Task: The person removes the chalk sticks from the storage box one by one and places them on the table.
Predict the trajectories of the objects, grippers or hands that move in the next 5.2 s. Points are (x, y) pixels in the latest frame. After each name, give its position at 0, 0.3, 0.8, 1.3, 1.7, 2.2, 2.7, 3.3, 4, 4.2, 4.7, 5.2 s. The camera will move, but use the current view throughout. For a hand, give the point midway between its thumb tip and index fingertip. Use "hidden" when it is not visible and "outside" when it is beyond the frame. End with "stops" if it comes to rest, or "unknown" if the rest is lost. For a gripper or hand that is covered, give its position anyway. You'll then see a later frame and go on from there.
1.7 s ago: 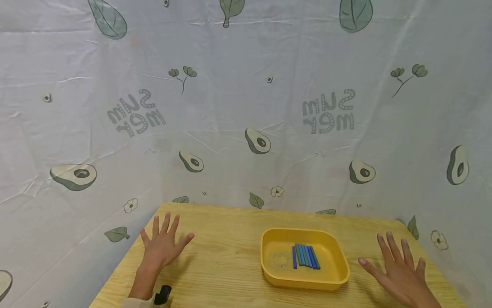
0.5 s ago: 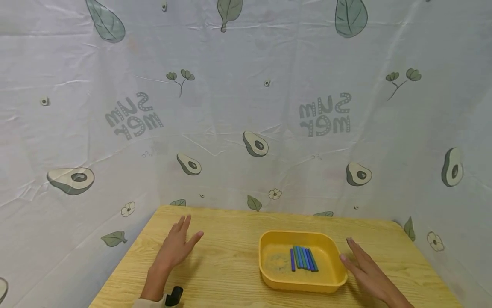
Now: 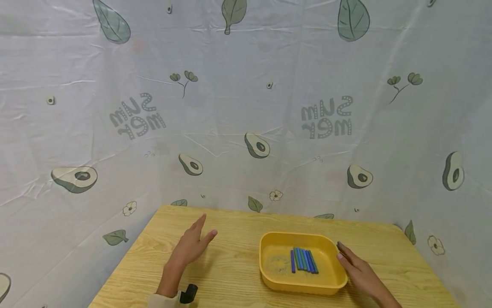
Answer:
left hand: (215, 221) (223, 223) (234, 224) (247, 224) (261, 222) (276, 223) (286, 228) (295, 239) (299, 251) (299, 253) (299, 257) (299, 259)

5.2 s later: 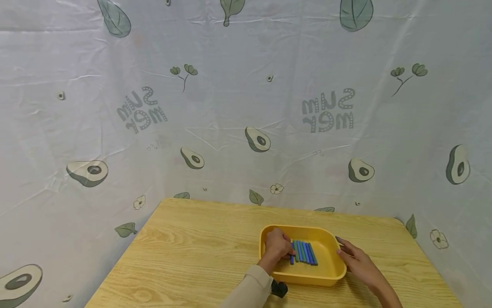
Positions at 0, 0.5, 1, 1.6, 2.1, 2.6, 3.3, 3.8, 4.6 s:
blue chalk stick: (291, 254) (291, 254) (292, 251) (295, 246) (293, 244) (288, 240) (267, 233) (250, 231) (230, 227)
left hand: (297, 250) (296, 248) (299, 244) (301, 240) (300, 238) (294, 233) (273, 226) (256, 225) (236, 220)

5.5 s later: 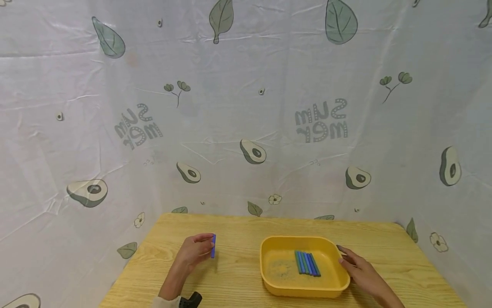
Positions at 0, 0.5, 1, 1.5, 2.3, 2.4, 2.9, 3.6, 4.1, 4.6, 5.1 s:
blue chalk stick: (214, 246) (204, 253) (201, 258) (201, 259) (207, 261) stops
left hand: (219, 240) (210, 245) (207, 250) (206, 252) (209, 252) (209, 251) (212, 241) (240, 235) (263, 235) (278, 233) (289, 238)

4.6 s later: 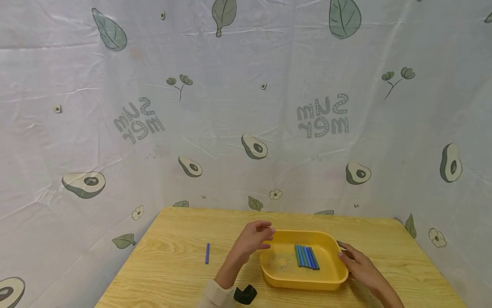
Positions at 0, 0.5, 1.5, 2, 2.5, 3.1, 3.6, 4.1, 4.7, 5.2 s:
teal green chalk stick: (298, 256) (298, 256) (298, 256) (298, 256) (299, 256) (298, 256) (298, 254) (299, 252) (298, 247) (293, 241)
left hand: (278, 227) (288, 232) (302, 242) (303, 248) (304, 253) (303, 253) (303, 249) (305, 248) (304, 242) (300, 237)

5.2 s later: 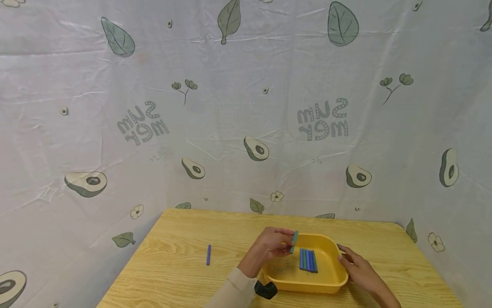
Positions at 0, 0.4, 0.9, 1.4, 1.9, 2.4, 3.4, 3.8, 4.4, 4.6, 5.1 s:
teal green chalk stick: (294, 242) (288, 243) (279, 240) (266, 237) (256, 237) (244, 237) (218, 236) (210, 237) (207, 245) (206, 247) (207, 250)
left hand: (301, 238) (294, 239) (284, 237) (272, 233) (261, 233) (250, 233) (223, 233) (215, 234) (210, 239) (210, 242) (211, 246)

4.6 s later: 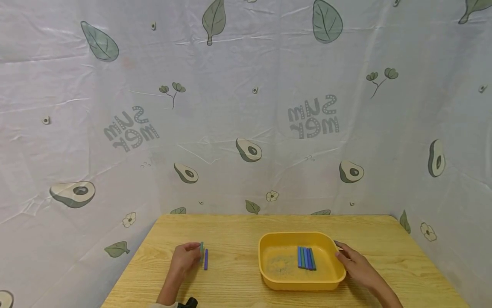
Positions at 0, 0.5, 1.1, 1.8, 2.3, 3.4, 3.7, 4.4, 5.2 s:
left hand: (205, 247) (207, 252) (208, 252) (208, 247) (211, 242) (218, 233) (220, 231) (234, 228) (244, 228)

